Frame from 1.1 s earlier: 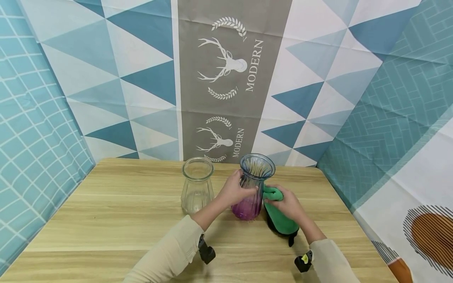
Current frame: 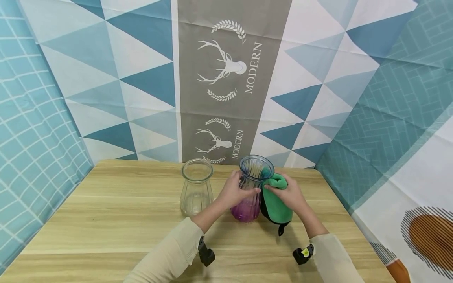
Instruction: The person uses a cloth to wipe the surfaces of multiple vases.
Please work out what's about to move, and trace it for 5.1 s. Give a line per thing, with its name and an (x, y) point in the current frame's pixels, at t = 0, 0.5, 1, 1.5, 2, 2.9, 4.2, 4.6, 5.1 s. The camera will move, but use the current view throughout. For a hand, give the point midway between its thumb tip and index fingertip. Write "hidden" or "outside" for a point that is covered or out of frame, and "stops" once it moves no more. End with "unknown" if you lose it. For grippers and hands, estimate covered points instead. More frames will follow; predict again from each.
green and black cleaning cloth: (277, 201) (277, 205) (278, 212) (277, 216) (277, 216) (281, 206) (276, 195) (274, 197) (278, 199)
left hand: (250, 181) (251, 180) (251, 180) (250, 181) (250, 181) (245, 183) (206, 211) (184, 205) (164, 188)
right hand: (265, 181) (263, 186) (262, 193) (260, 197) (263, 200) (270, 194) (273, 195) (270, 198) (266, 203)

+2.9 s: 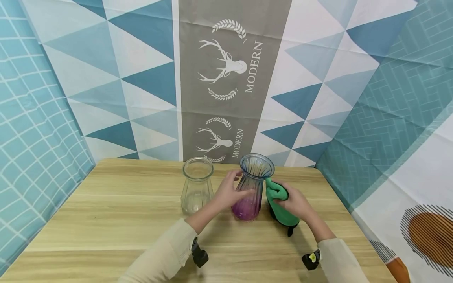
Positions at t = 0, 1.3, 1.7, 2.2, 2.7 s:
green and black cleaning cloth: (281, 204) (276, 193) (274, 195) (278, 198) (280, 199)
left hand: (246, 182) (207, 209) (185, 203) (165, 187) (158, 182)
right hand: (270, 192) (273, 193) (270, 197) (266, 201) (266, 204)

